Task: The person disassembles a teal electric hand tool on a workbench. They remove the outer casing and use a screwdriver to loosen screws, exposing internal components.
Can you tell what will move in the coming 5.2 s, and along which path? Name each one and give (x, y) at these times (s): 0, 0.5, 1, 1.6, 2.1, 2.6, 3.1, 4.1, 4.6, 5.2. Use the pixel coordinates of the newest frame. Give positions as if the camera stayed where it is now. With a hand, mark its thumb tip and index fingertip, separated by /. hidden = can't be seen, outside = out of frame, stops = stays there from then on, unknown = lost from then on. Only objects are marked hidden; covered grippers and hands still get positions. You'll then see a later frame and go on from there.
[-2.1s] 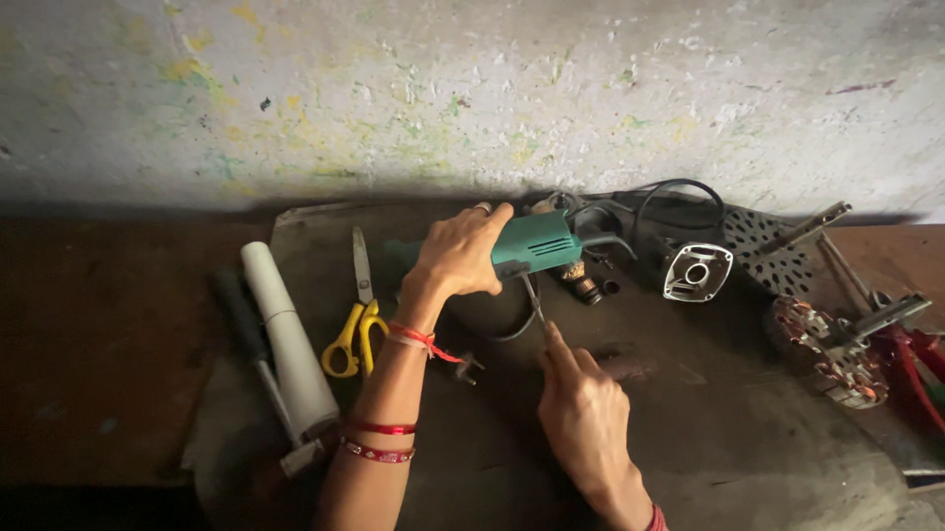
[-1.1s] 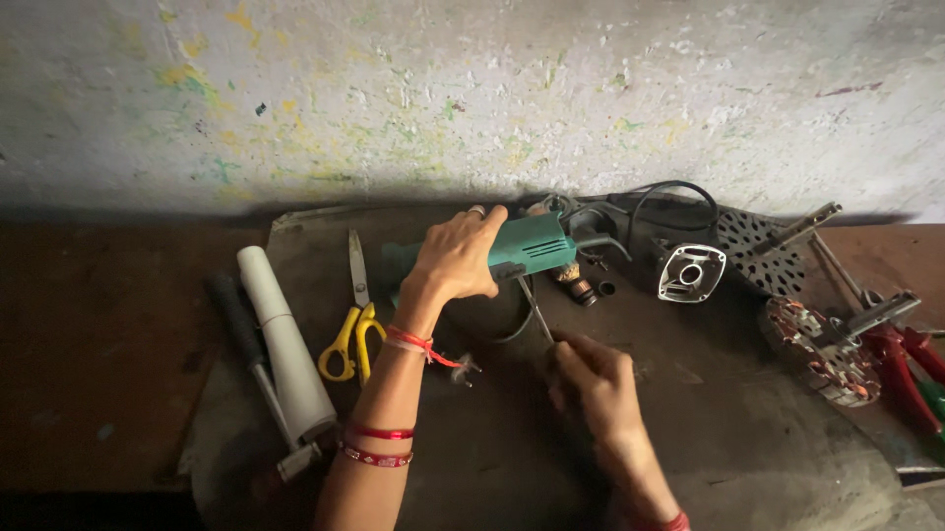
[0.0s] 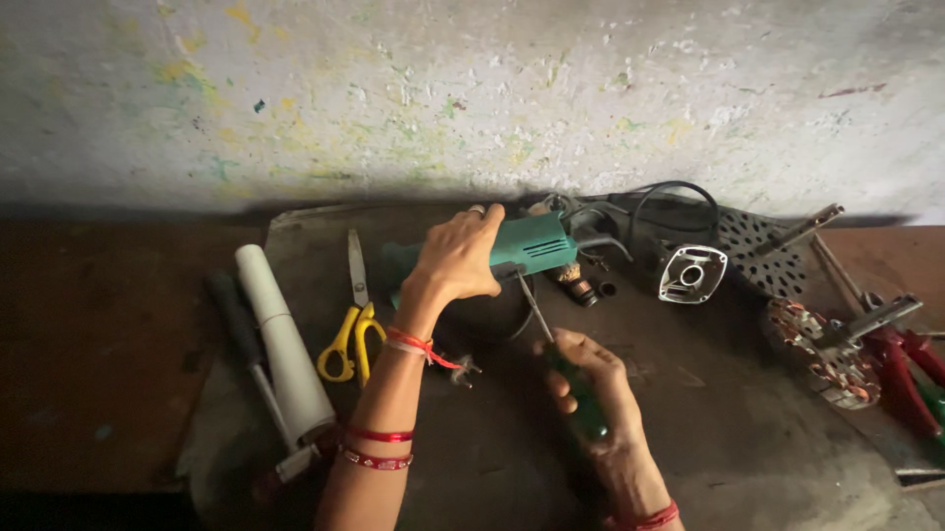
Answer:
green-handled screwdriver: (558, 358) (541, 339) (558, 356) (548, 366) (562, 359) (646, 331) (569, 358) (553, 346) (550, 357) (565, 354)
left hand: (494, 286)/(498, 208) (500, 285)/(495, 221) (498, 286)/(496, 221) (497, 289)/(499, 217) (510, 295)/(497, 211) (510, 289)/(496, 228) (510, 289)/(496, 238) (506, 283)/(503, 225) stops
right hand: (570, 344)/(553, 339) (535, 352)/(539, 321) (563, 332)/(539, 318) (539, 330)/(530, 323) (563, 329)/(548, 323) (665, 321)/(631, 306) (565, 378)/(575, 341) (545, 368)/(551, 331) (562, 361)/(547, 330) (584, 356)/(559, 357)

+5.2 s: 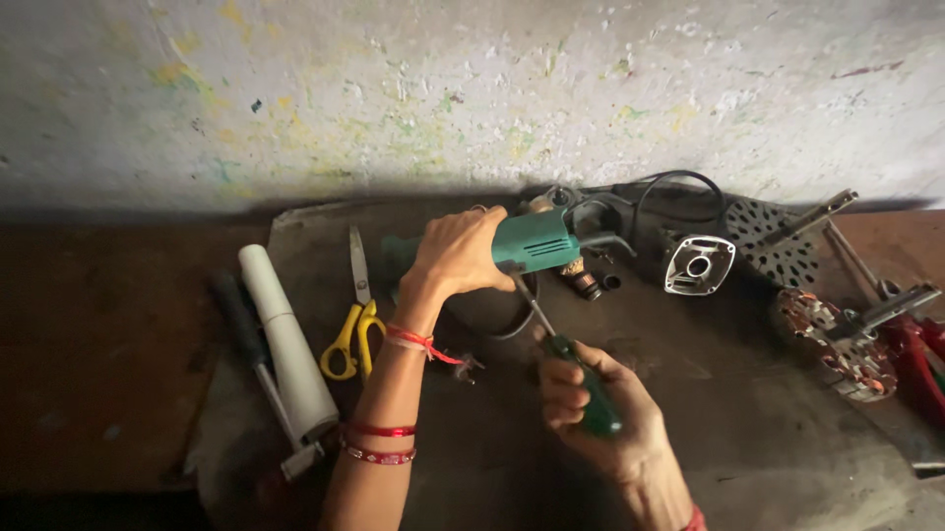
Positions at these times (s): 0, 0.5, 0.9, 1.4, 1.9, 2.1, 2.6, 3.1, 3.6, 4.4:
teal electric hand tool: (502, 246) (492, 253) (489, 253) (487, 252) (489, 251) (487, 254) (479, 241) (483, 239) (485, 239) (487, 245)
green-handled screwdriver: (564, 350) (657, 212) (652, 205) (698, 196) (663, 199) (659, 209) (666, 208) (659, 211) (644, 212) (666, 211)
left hand: (508, 286)/(497, 224) (474, 297)/(464, 247) (475, 298)/(469, 238) (474, 297)/(467, 231) (476, 296)/(468, 239) (477, 296)/(471, 227) (467, 237)/(454, 205) (477, 239)/(465, 209) (483, 237)/(471, 216) (472, 280)/(472, 229)
right hand: (584, 351)/(558, 352) (651, 206)/(653, 193) (635, 196)/(648, 183) (692, 198)/(712, 188) (644, 200)/(654, 185) (645, 204)/(651, 188) (646, 204)/(655, 192) (632, 209)/(648, 195) (609, 207)/(628, 203) (652, 200)/(655, 201)

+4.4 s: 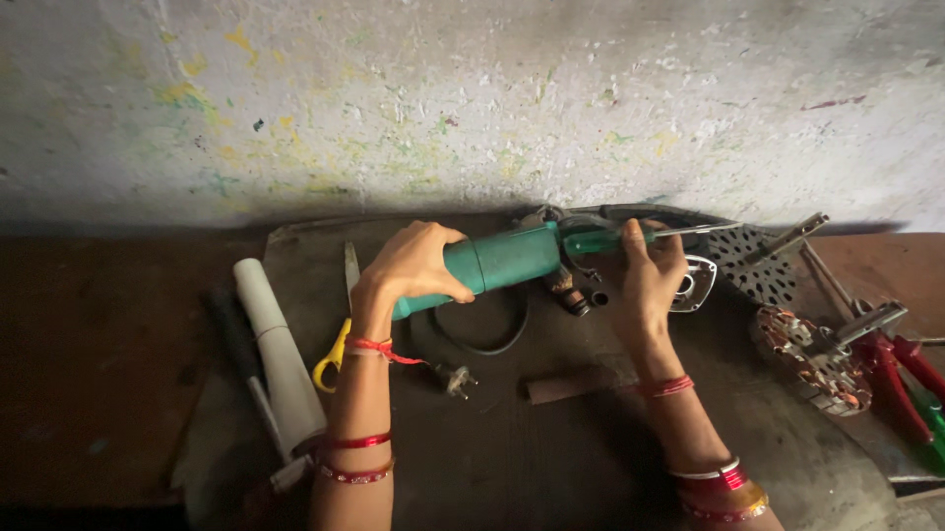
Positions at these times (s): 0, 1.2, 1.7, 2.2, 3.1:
green-handled screwdriver: (647, 235) (666, 234) (663, 233) (646, 225) (602, 266)
left hand: (462, 298)/(462, 249) (462, 300)/(462, 246) (461, 301)/(462, 250) (461, 303)/(462, 250) (524, 245)/(529, 242)
right hand: (633, 224)/(636, 225) (656, 227)/(668, 224) (653, 226)/(667, 218) (647, 216)/(633, 210) (608, 289)/(591, 293)

